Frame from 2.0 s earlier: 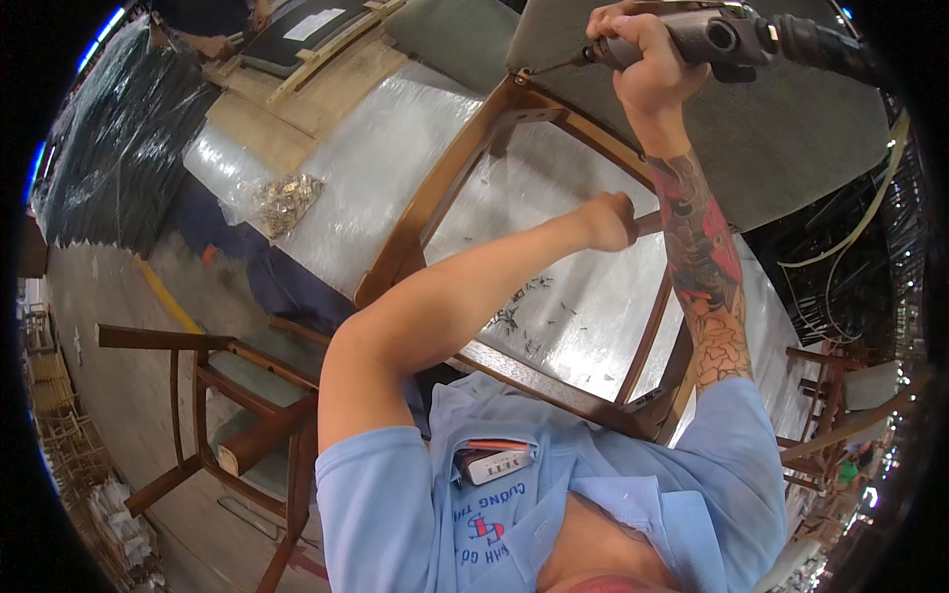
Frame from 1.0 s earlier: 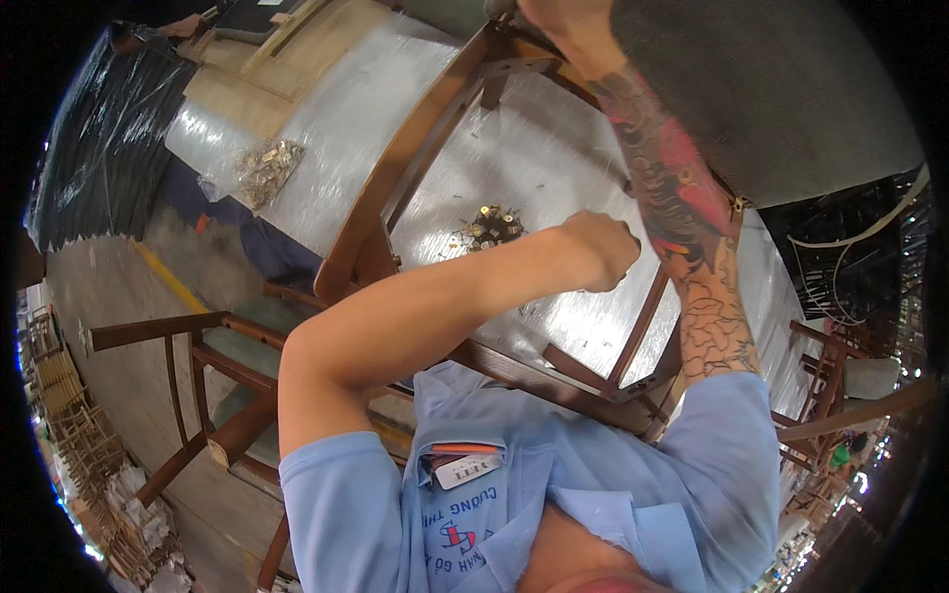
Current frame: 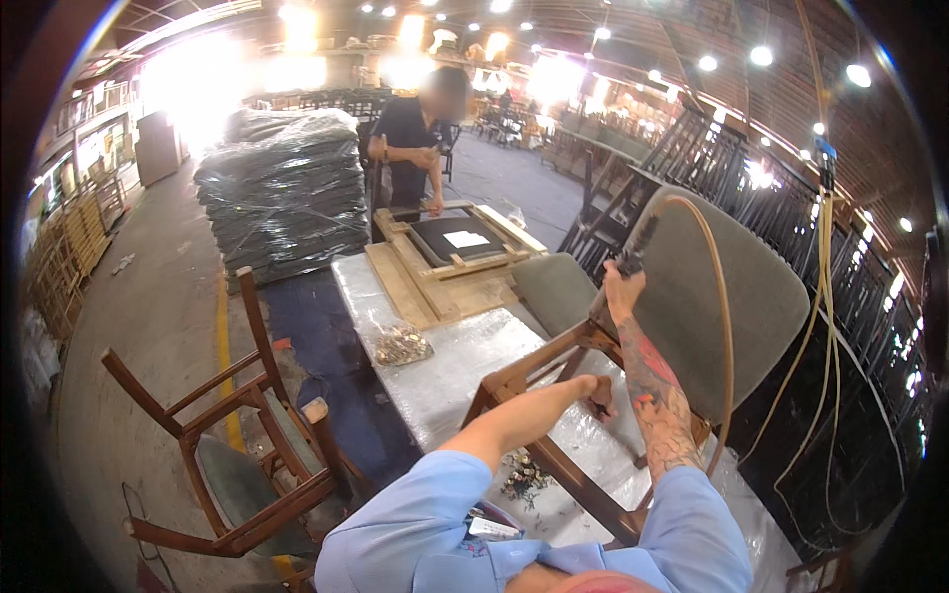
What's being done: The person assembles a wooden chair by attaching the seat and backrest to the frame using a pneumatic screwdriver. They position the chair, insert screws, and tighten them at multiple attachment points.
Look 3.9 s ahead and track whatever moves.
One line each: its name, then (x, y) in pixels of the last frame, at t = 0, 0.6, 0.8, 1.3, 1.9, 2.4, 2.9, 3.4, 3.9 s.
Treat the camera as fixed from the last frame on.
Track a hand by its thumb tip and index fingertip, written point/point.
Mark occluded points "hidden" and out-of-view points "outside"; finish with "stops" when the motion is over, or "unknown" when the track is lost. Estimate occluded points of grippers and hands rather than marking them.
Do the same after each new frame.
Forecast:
pneumatic screwdriver: (629, 264) (700, 385) (704, 385) (684, 395) (683, 398) (676, 390) (670, 380) (710, 390) (711, 389)
left hand: (616, 412)/(608, 416) (607, 395)/(604, 396) (611, 375)/(607, 383) (608, 355)/(602, 365) (614, 353)/(603, 365) (614, 340)/(604, 355) (611, 328)/(610, 341) (610, 348)/(609, 364) (606, 389)/(601, 381)
right hand: (612, 260)/(615, 263) (675, 370)/(681, 367) (682, 365)/(688, 362) (652, 369)/(660, 363) (658, 371)/(664, 362) (656, 374)/(660, 355) (652, 367)/(662, 341) (679, 372)/(700, 354) (684, 373)/(699, 360)

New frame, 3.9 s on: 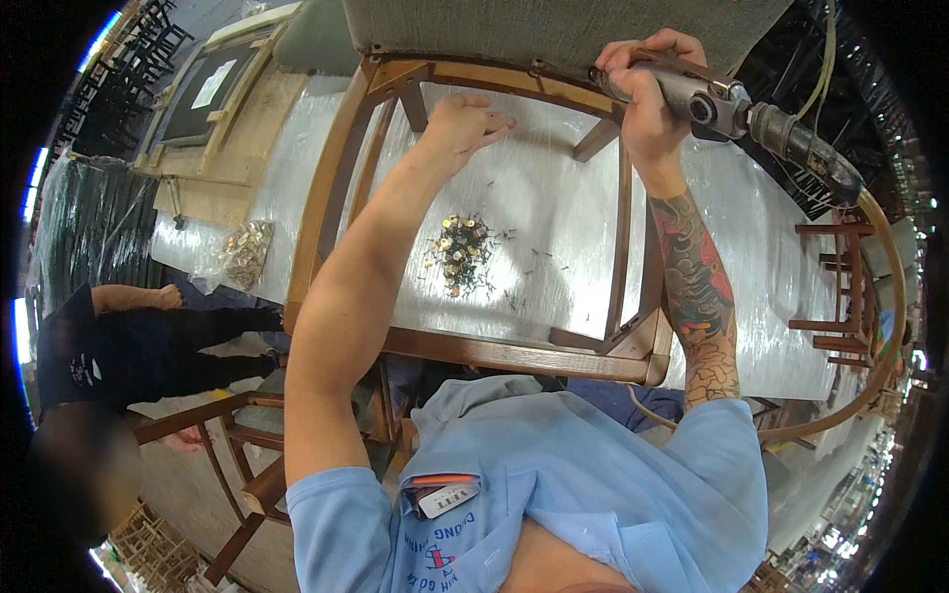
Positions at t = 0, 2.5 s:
left hand: (498, 119)/(486, 105) (562, 223)/(550, 219)
right hand: (627, 71)/(650, 43) outside

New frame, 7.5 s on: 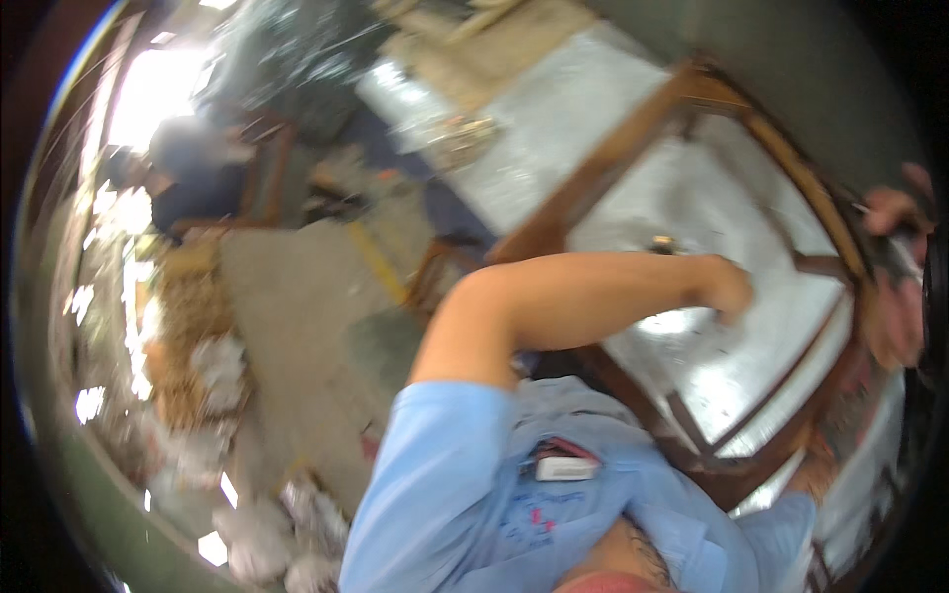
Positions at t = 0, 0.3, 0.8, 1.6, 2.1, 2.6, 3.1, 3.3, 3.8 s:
pneumatic screwdriver: (897, 259) (919, 395) hidden (905, 299) hidden hidden hidden hidden hidden
wooden chair with green backrest: (793, 178) (793, 178) (793, 178) (793, 178) (793, 178) (811, 179) (796, 170) (802, 166) outside
left hand: (714, 320)/(718, 315) (706, 304)/(709, 302) (707, 311)/(704, 291) (707, 295)/(704, 273) (748, 247)/(744, 218) (620, 184)/(600, 150) (612, 186)/(617, 177) (629, 177)/(633, 164) (356, 197)/(375, 143)
right hand: (896, 304)/(902, 252) (868, 436)/(889, 378) (895, 410)/(894, 350) (838, 401)/(834, 362) (890, 449)/(903, 409) (753, 404)/(760, 404) (859, 337)/(839, 323) (864, 346)/(847, 348) (888, 348)/(861, 307)

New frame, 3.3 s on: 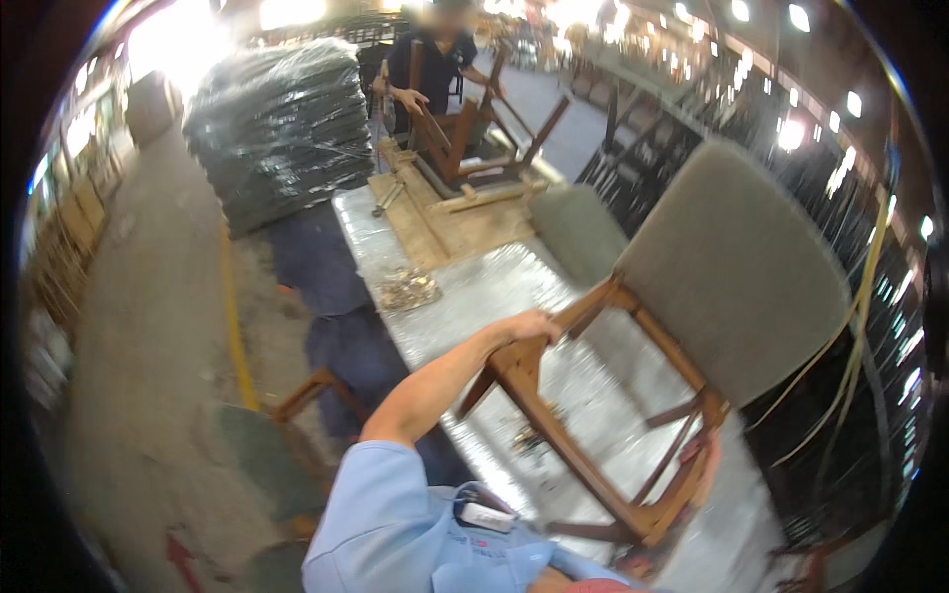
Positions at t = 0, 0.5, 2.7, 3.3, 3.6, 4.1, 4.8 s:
wooden chair with green backrest: (667, 348) (645, 243) (246, 372) (226, 377) (214, 372) (234, 365) (290, 449)
left hand: (566, 340)/(566, 336) (451, 271)/(468, 249) (264, 361)/(269, 369) (260, 366)/(266, 370) (258, 363)/(262, 375) (262, 362)/(269, 375) (319, 398)/(330, 407)
right hand: (719, 438)/(705, 446) (728, 378)/(709, 372) (251, 309)/(248, 302) (267, 394)/(266, 396) (266, 392)/(267, 393) (273, 346)/(279, 349) (338, 372)/(342, 374)

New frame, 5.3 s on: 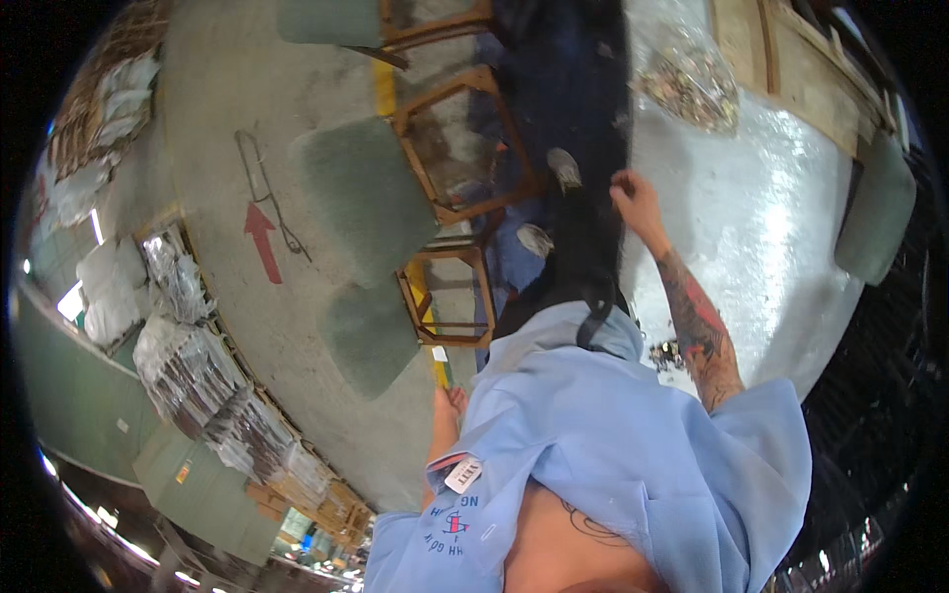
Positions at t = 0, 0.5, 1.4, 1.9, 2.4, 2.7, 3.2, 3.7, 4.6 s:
wooden chair with green backrest: (415, 170) (415, 170) (416, 171) (418, 149) (404, 171) (412, 163) (389, 136) (411, 158) hidden
left hand: (441, 376)/(452, 380) (319, 208)/(301, 218) (297, 216)/(280, 228) (338, 191)/(318, 199) (375, 229)/(342, 230) (375, 227)/(351, 229) (364, 156)/(359, 158) (433, 195)/(424, 195) (575, 285)/(569, 285)
right hand: (616, 189)/(616, 182) (562, 156)/(563, 155) (568, 148)/(573, 146) (577, 175)/(588, 176) (568, 223)/(575, 216) (616, 235)/(627, 229) (619, 278)/(630, 274) (676, 332)/(669, 333) (501, 397)/(500, 394)

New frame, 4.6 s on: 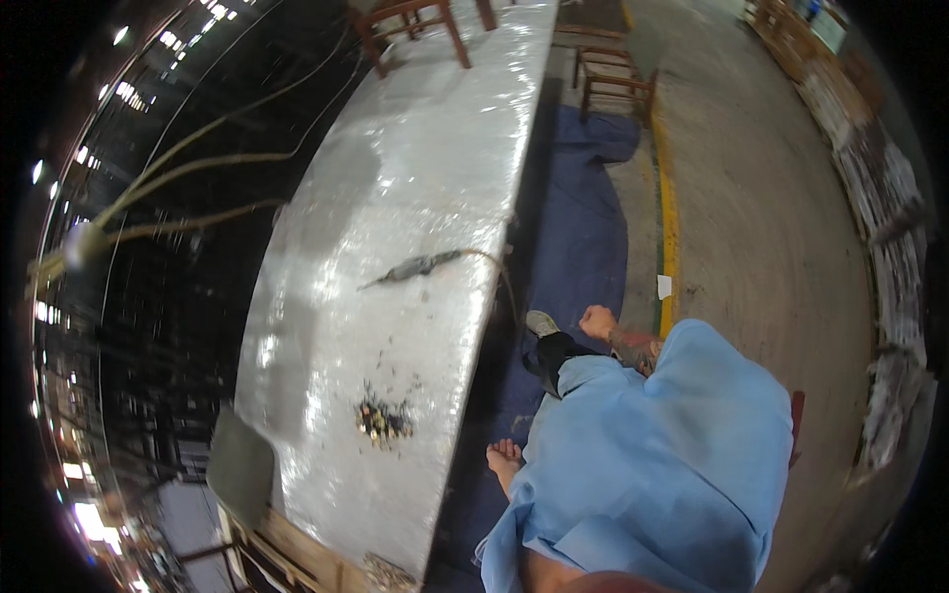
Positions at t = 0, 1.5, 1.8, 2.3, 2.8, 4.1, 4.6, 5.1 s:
wooden chair with green backrest: (626, 82) (626, 82) (626, 82) (626, 82) (645, 87) (643, 6) outside (404, 45)
left hand: (487, 445)/(493, 443) (570, 81)/(570, 87) (576, 84)/(575, 86) (564, 96)/(568, 96) (582, 55)/(573, 63) (632, 36)/(633, 45) (635, 30)/(635, 34) (600, 185)/(605, 183)
right hand: (582, 320)/(584, 318) (671, 203)/(668, 209) (674, 108)/(674, 116) (653, 37)/(665, 45) (683, 48)/(696, 57) outside unknown

